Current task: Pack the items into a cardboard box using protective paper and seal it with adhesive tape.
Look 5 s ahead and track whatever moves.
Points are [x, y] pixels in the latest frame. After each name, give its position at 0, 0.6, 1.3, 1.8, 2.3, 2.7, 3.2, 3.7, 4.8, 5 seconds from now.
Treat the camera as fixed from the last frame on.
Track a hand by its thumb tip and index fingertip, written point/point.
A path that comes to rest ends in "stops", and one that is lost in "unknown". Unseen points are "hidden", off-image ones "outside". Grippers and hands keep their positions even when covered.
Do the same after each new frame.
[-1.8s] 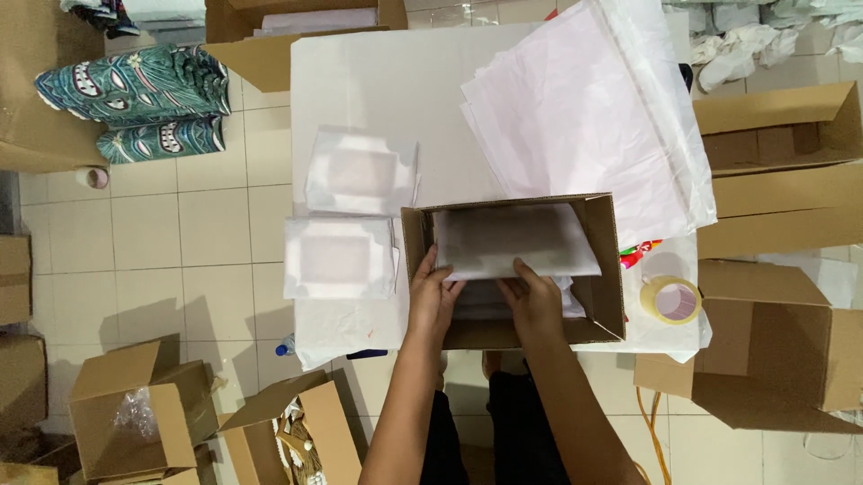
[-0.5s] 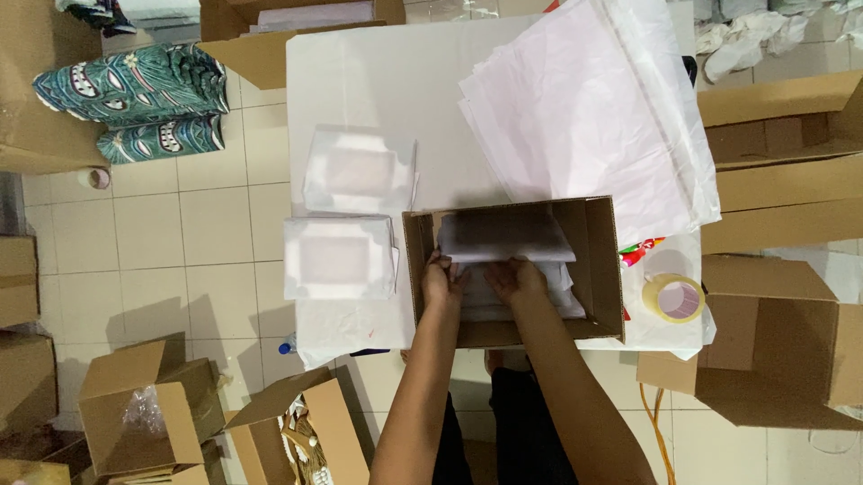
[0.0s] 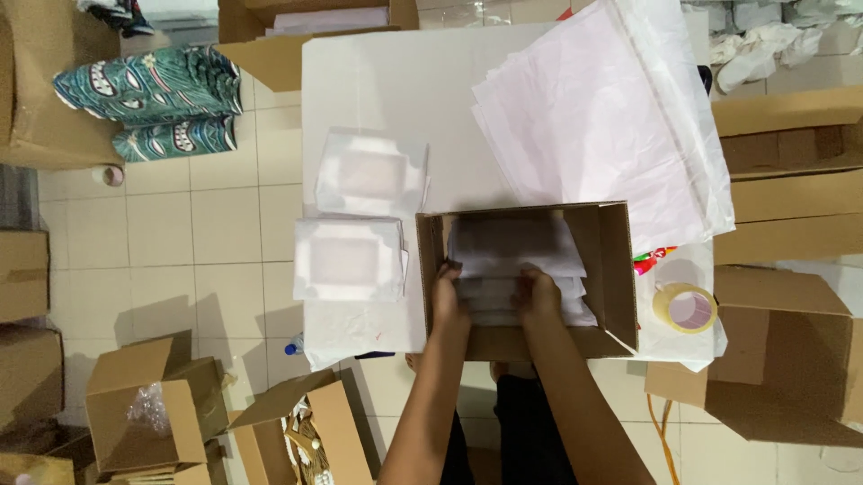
flat item wrapped in white paper: [348, 260] [348, 260] [338, 264] [316, 275] [298, 293] [281, 290] [315, 291] [426, 301] [535, 284] [534, 269]
left hand: [463, 264]/[446, 258] [358, 306]/[355, 298] [382, 294]/[385, 301] [335, 314]/[338, 313] [305, 349]/[309, 332] [270, 364]/[277, 337] [282, 367]/[272, 335] [350, 349]/[346, 305] [469, 291]/[437, 263] [466, 284]/[436, 259]
right hand: [523, 270]/[526, 270] [438, 356]/[425, 361] [381, 300]/[389, 290] [362, 288]/[385, 264] [358, 281]/[355, 280] [343, 311]/[346, 310] [327, 394]/[355, 374] [488, 323]/[515, 293] [627, 318]/[637, 305] [620, 308]/[628, 292]

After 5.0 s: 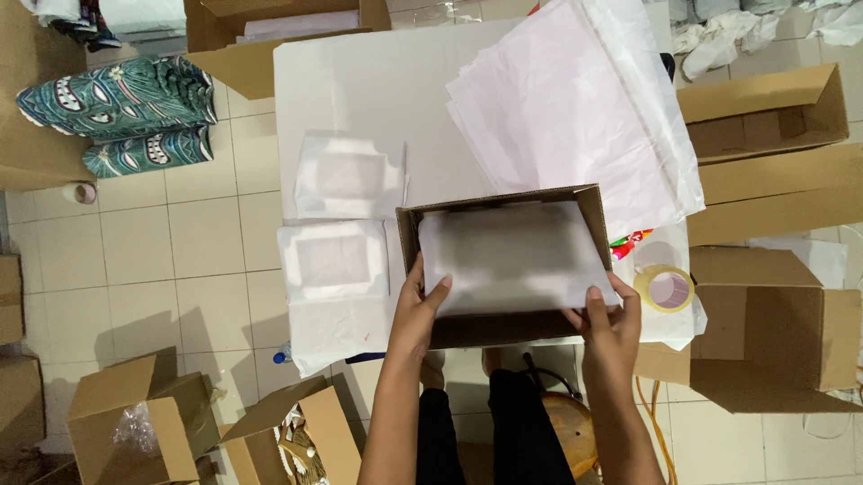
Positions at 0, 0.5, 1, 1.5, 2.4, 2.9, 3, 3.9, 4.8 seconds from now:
flat item wrapped in white paper: [512, 259] [502, 239] [497, 233] [498, 235] [497, 234] [499, 243] stops
left hand: [447, 278]/[417, 255] [438, 255]/[419, 248] [435, 241]/[422, 239] [441, 243]/[429, 231] [443, 243]/[447, 221] [417, 266]/[414, 237] [424, 269]/[420, 238] [484, 280]/[487, 272] [448, 255]/[442, 213]
right hand: [597, 291]/[605, 275] [575, 257]/[590, 246] [561, 249]/[575, 237] [548, 246]/[571, 242] [550, 252]/[564, 226] [582, 272]/[583, 246] [565, 260]/[562, 236] [523, 243]/[520, 188] [582, 262]/[587, 243]

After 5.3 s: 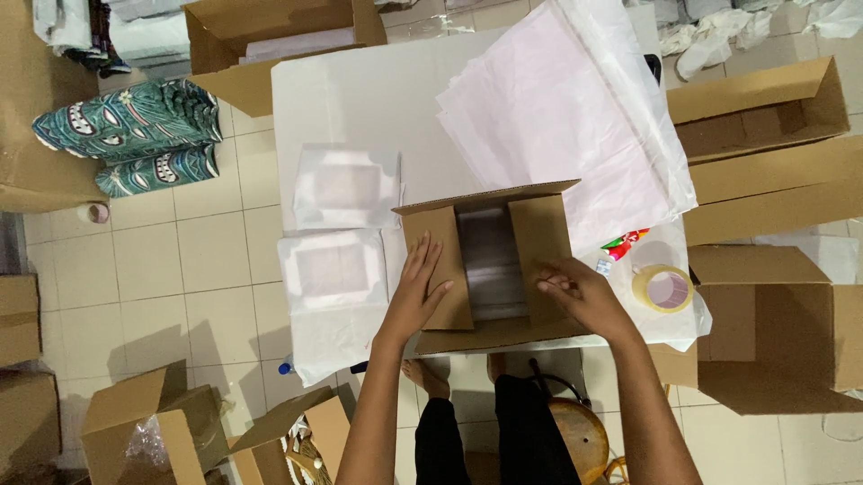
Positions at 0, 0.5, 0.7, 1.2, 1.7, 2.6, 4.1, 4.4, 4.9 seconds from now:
left hand: [452, 280]/[442, 239] [412, 335]/[432, 299] [417, 351]/[431, 299] [443, 341]/[434, 306] [448, 333]/[435, 305] [445, 309]/[411, 284] [444, 305]/[435, 280] [446, 305]/[436, 282] [402, 272]/[404, 259]
right hand: [536, 284]/[541, 263] [596, 339]/[570, 300] [567, 345]/[561, 310] [562, 327]/[558, 321] [556, 319]/[560, 320] [551, 294]/[579, 275] [481, 286]/[467, 264] stops

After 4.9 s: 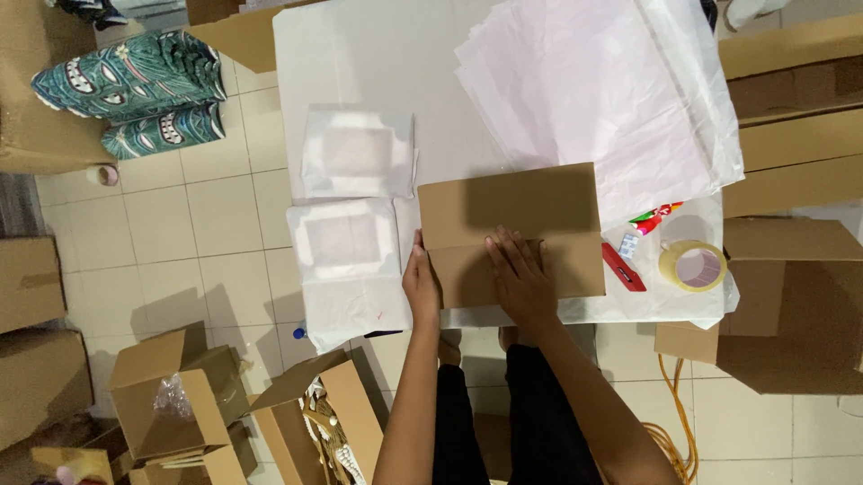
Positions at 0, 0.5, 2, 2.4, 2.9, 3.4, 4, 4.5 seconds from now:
roll of clear packing tape: [692, 265] [692, 265] [692, 265] [697, 266] [689, 266] [688, 257] [435, 252] [427, 246]
left hand: [416, 247]/[418, 232] [428, 245]/[420, 230] [438, 245]/[426, 227] [443, 250]/[436, 227] [446, 248]/[441, 225] [447, 246]/[442, 226] [428, 245]/[425, 245] [420, 251]/[417, 248]
right hand: [494, 267]/[484, 240] [597, 237]/[617, 231] [595, 225]/[603, 220] [672, 277]/[699, 267] [659, 279]/[671, 268] [684, 276]/[693, 261] [446, 246]/[445, 230] [431, 239]/[440, 236]

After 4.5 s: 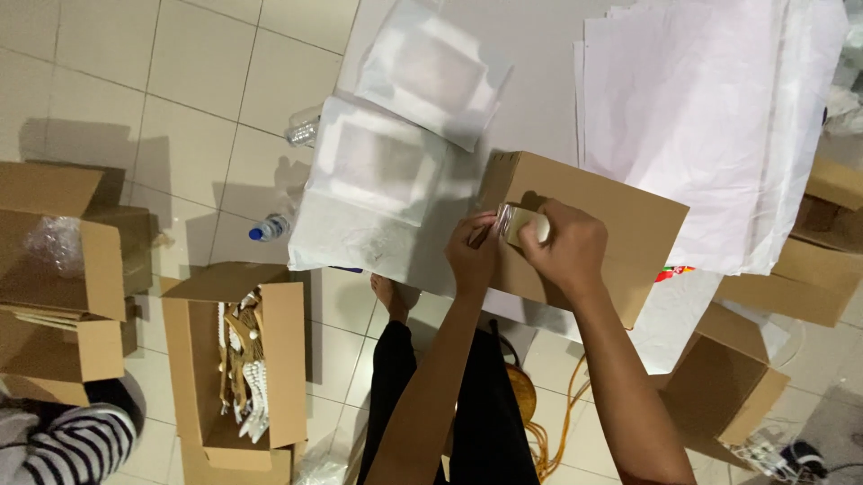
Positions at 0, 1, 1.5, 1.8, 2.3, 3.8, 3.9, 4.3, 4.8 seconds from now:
roll of clear packing tape: [523, 226] [511, 219] [510, 219] [502, 220] [507, 220] [577, 230] [577, 230] [602, 240] [639, 243]
left hand: [495, 224]/[495, 220] [502, 205]/[496, 204] [493, 204]/[490, 202] [497, 210]/[494, 211] [475, 212]/[471, 210] [522, 250]/[502, 199] [515, 240]/[500, 196] [509, 201]/[506, 178] [510, 199]/[506, 178]
right hand: [533, 222]/[542, 223] [527, 218]/[535, 218] [518, 211]/[526, 209] [505, 209]/[516, 207] [503, 213]/[514, 207] [551, 218]/[575, 230] [547, 220]/[572, 232] [582, 235]/[595, 250] [591, 250]/[616, 253]

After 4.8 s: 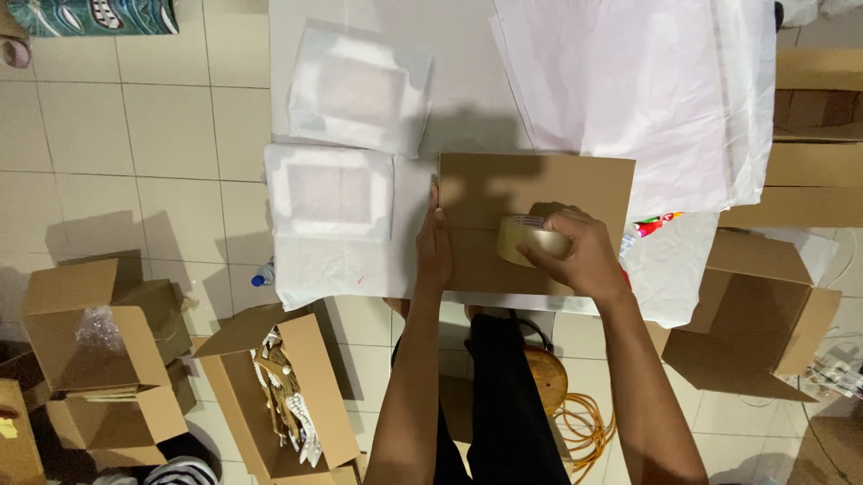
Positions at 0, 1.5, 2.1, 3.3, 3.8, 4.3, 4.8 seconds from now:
roll of clear packing tape: [531, 240] [634, 242] [666, 240] [627, 232] [599, 230] [618, 228] [601, 228]
left hand: [434, 209]/[432, 186] [458, 218]/[440, 184] [457, 217]/[442, 182] [461, 215]/[445, 182] [470, 217]/[450, 182] [628, 226]/[659, 192] [575, 223]/[593, 200]
right hand: [513, 247]/[539, 243] [619, 244]/[642, 248] [656, 227]/[677, 234] [648, 204]/[630, 215] [623, 204]/[622, 227] [646, 199]/[643, 210] [630, 201]/[615, 209]

